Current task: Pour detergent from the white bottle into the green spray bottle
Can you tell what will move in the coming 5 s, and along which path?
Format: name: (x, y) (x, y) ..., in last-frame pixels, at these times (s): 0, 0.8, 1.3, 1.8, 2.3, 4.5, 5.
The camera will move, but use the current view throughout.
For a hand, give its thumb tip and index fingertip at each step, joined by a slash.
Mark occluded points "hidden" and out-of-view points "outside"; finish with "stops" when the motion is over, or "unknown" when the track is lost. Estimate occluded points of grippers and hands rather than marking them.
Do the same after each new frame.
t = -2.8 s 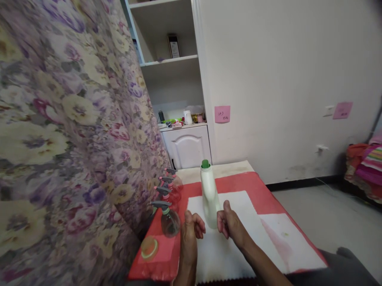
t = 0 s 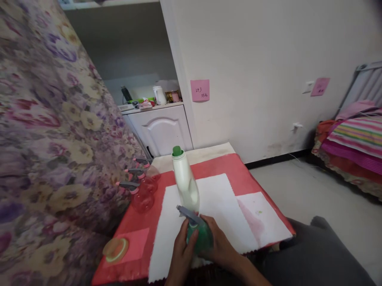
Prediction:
green spray bottle: (199, 235) (200, 239) (206, 238) (209, 239) stops
gray and green spray head with tube: (189, 214) (191, 219) (197, 219) (203, 220) (200, 218) (203, 221) (203, 221)
left hand: (196, 230)/(194, 216) (197, 227)/(195, 219) (204, 227)/(202, 223) (207, 231)/(205, 221) (206, 230)/(203, 219) stops
right hand: (199, 255)/(200, 217) (202, 254)/(201, 220) (204, 249)/(210, 220) (202, 245)/(206, 221) (207, 243)/(205, 220) (211, 256)/(207, 218) (210, 256)/(207, 220)

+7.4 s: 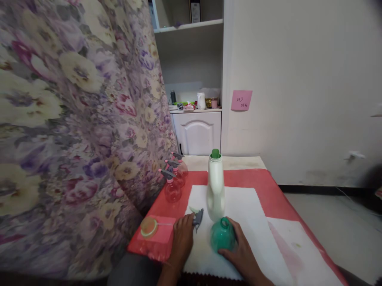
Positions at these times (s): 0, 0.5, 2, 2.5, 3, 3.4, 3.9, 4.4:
white detergent bottle: (215, 188) (215, 188) (260, 210) (263, 218) (264, 217) (262, 215) (275, 220) (284, 233)
green spray bottle: (223, 238) (216, 237) (216, 237) (218, 234) (217, 215) stops
left hand: (189, 226)/(194, 216) (186, 227)/(192, 216) (186, 227)/(189, 217) (222, 242)/(213, 217) (219, 218)/(209, 201) (214, 224)/(206, 209) stops
right hand: (222, 249)/(227, 220) (228, 245)/(231, 220) (273, 215)/(278, 231) (277, 224)/(280, 239) (278, 225)/(278, 236) (275, 219)/(278, 234) (277, 210)/(284, 218) (273, 220)/(279, 222)

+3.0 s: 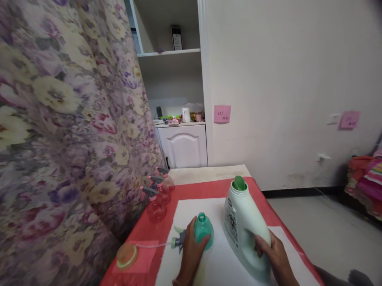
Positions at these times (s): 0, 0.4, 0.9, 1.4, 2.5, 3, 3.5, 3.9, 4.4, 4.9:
white detergent bottle: (246, 228) (244, 226) (255, 229) (264, 241) (255, 232) (256, 230) (257, 229) stops
left hand: (205, 235)/(195, 218) (201, 242)/(192, 226) (200, 243)/(194, 227) (200, 244)/(193, 228) (199, 238)/(198, 216) (200, 238)/(200, 218) (200, 238)/(200, 218) (200, 237)/(201, 218) (200, 232)/(202, 214) (201, 224)/(205, 215)
right hand: (256, 235)/(259, 247) (254, 229)/(259, 244) (252, 219)/(259, 227) (249, 230)/(255, 231) (236, 223)/(246, 222) unknown

